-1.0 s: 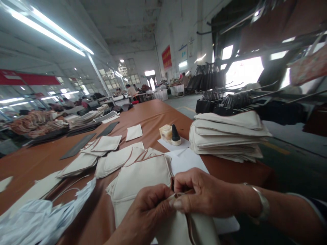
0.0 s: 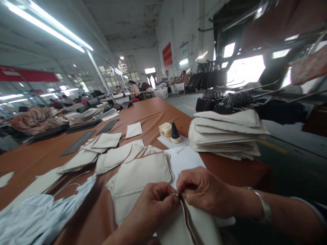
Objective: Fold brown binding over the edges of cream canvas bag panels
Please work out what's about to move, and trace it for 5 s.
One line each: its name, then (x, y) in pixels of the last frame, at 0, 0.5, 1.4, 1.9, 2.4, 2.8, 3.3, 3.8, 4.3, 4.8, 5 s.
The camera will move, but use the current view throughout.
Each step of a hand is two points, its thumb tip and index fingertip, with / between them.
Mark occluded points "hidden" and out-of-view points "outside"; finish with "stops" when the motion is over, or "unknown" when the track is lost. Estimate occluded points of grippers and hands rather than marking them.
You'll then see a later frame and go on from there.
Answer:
cream canvas pouch with brown trim: (187, 223) (192, 225) (197, 223) (193, 220) (174, 205) (180, 212) (184, 213) (186, 214) (190, 218) (193, 218) (194, 218)
left hand: (183, 196)/(175, 204) (183, 200)/(178, 207) (192, 234)/(183, 208) (190, 183)/(178, 199) (170, 199)/(158, 205) (164, 183)/(170, 199) (165, 203)/(174, 199) (188, 204)/(181, 205) (189, 202)/(186, 212) (192, 198)/(182, 204) (193, 196)/(183, 203)
right hand: (187, 194)/(180, 199) (192, 191)/(185, 190) (188, 197)/(196, 201) (187, 203)/(192, 193) (192, 173)/(177, 154) (178, 196)/(189, 193) (185, 195)/(187, 196) (191, 198)/(188, 203) (189, 188)/(193, 197) (185, 198)/(189, 194) (187, 195)/(188, 193)

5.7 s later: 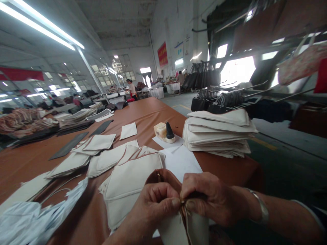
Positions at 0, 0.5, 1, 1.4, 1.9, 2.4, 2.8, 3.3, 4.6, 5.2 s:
cream canvas pouch with brown trim: (184, 222) (186, 224) (191, 220) (189, 213) (179, 117) (211, 121) (209, 120) (216, 119) stops
cream canvas pouch with brown trim: (132, 176) (132, 176) (132, 176) (132, 176) (132, 176) (135, 174) (133, 175) (149, 200) (147, 211) (136, 242)
left hand: (182, 200)/(175, 207) (181, 201)/(175, 210) (177, 216)/(175, 210) (179, 190)/(172, 203) (161, 129)/(150, 113) (151, 187)/(152, 172) (152, 180)/(151, 175) (166, 216)/(169, 211) (131, 196)/(128, 206) (130, 212)/(127, 219)
right hand: (192, 205)/(187, 202) (185, 201)/(192, 204) (184, 196)/(191, 203) (183, 188)/(188, 192) (207, 96)/(205, 96) (221, 122)/(226, 115) (210, 118)/(210, 111) (160, 166)/(160, 158) unknown

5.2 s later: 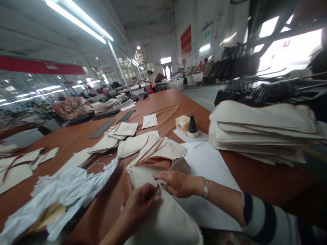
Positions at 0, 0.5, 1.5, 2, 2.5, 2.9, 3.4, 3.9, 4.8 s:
cream canvas pouch with brown trim: (163, 223) (159, 228) (185, 202) (190, 204) (197, 207) (212, 223) (215, 224) (222, 226) (228, 237)
cream canvas pouch with brown trim: (156, 174) (156, 177) (165, 171) stops
left hand: (159, 196)/(155, 201) (154, 214)/(147, 220) (177, 177)/(171, 185) unknown
right hand: (166, 186)/(155, 178) (178, 170)/(175, 175) (187, 181)/(190, 181) unknown

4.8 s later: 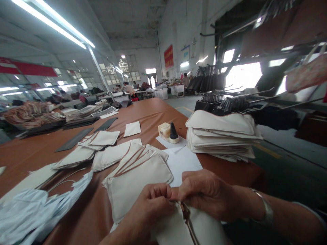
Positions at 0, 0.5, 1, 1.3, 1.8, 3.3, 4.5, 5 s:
cream canvas pouch with brown trim: (190, 226) (196, 224) (194, 226) (196, 226) (183, 223) (170, 220) (178, 217) (180, 222)
left hand: (177, 204)/(177, 205) (182, 198)/(173, 208) (181, 198)/(171, 208) (177, 197)/(164, 209) (178, 191)/(167, 206) (171, 199)/(169, 197) (180, 188)/(173, 197) (178, 191)/(174, 200)
right hand: (186, 202)/(179, 205) (193, 174)/(184, 186) (188, 200)/(194, 204) (182, 199)/(197, 201) (176, 188)/(180, 189) (178, 196)/(179, 196) (178, 190)/(176, 189) (189, 203)/(181, 205)

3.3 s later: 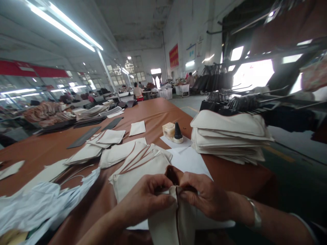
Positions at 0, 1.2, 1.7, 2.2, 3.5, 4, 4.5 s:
cream canvas pouch with brown trim: (174, 219) (183, 215) (185, 220) (190, 223) (205, 183) (212, 145) (217, 116)
left hand: (176, 199)/(173, 196) (185, 188)/(177, 196) (183, 190)/(178, 200) (188, 198)/(179, 206) unknown
right hand: (183, 195)/(184, 195) (182, 190)/(181, 189) (194, 203)/(185, 205) (188, 197)/(191, 203) (194, 177)/(186, 161) unknown

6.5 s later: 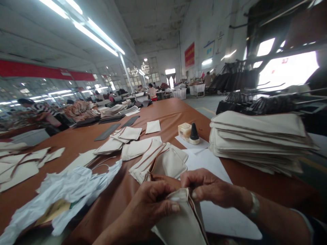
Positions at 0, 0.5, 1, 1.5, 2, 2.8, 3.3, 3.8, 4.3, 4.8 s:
cream canvas pouch with brown trim: (180, 218) (184, 217) (185, 216) (188, 218) (190, 219) (187, 218) (188, 220) (193, 218) (196, 219) (197, 225)
left hand: (180, 206)/(176, 206) (182, 196)/(168, 211) (180, 193)/(168, 208) (184, 188)/(184, 199) (193, 196)/(185, 202) (186, 182)/(186, 198) (190, 196)/(179, 203) (191, 193)/(180, 202) (189, 194)/(182, 199) (193, 198)/(183, 204)
right hand: (194, 200)/(188, 195) (192, 198)/(188, 198) (185, 193)/(187, 200) (187, 192)/(189, 197) (188, 194)/(188, 197) (195, 197)/(190, 202) (202, 199)/(192, 188) (193, 187)/(197, 197) (204, 193)/(200, 195) (197, 199)/(203, 205)

